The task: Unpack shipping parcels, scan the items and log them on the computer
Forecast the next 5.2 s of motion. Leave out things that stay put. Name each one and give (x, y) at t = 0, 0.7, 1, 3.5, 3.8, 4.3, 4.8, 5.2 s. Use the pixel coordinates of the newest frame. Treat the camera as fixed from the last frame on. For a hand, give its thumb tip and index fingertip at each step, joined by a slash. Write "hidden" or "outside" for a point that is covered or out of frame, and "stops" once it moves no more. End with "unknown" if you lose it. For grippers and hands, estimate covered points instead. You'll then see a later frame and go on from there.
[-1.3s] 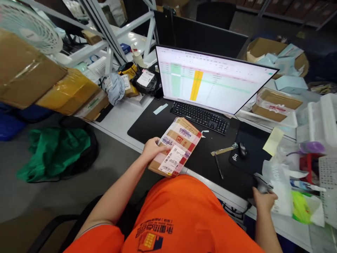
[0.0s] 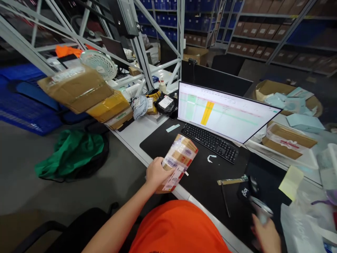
taped cardboard parcel: (176, 164) (191, 175) (190, 178) (190, 182) (188, 180) (186, 180) (187, 176) (188, 175)
grey handheld barcode scanner: (261, 210) hidden hidden hidden (283, 234) stops
left hand: (173, 168)/(165, 166) (183, 178)/(186, 173) (182, 181)/(184, 172) (182, 186)/(187, 168) (182, 185)/(186, 169) (183, 168)/(184, 162) (186, 160)/(185, 158) (186, 158)/(186, 156)
right hand: (252, 212)/(254, 211) (234, 203)/(240, 193) (248, 188)/(261, 185) (249, 182)/(257, 179) (251, 182)/(260, 181) (254, 183)/(262, 183) (252, 182)/(261, 181) (253, 182)/(259, 181)

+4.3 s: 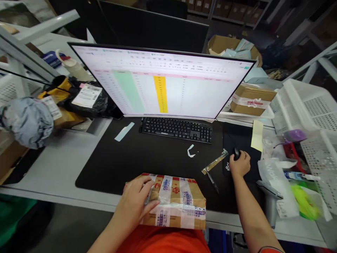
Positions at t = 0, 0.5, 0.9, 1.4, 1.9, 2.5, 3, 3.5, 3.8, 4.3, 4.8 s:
taped cardboard parcel: (167, 202) (167, 196) (168, 196) (163, 195) stops
left hand: (155, 196)/(154, 185) (156, 181)/(155, 176) (154, 182)/(154, 175) (147, 138)/(139, 130) (149, 131)/(141, 127) (145, 138)/(139, 134) (146, 138)/(140, 133) (147, 136)/(142, 130) stops

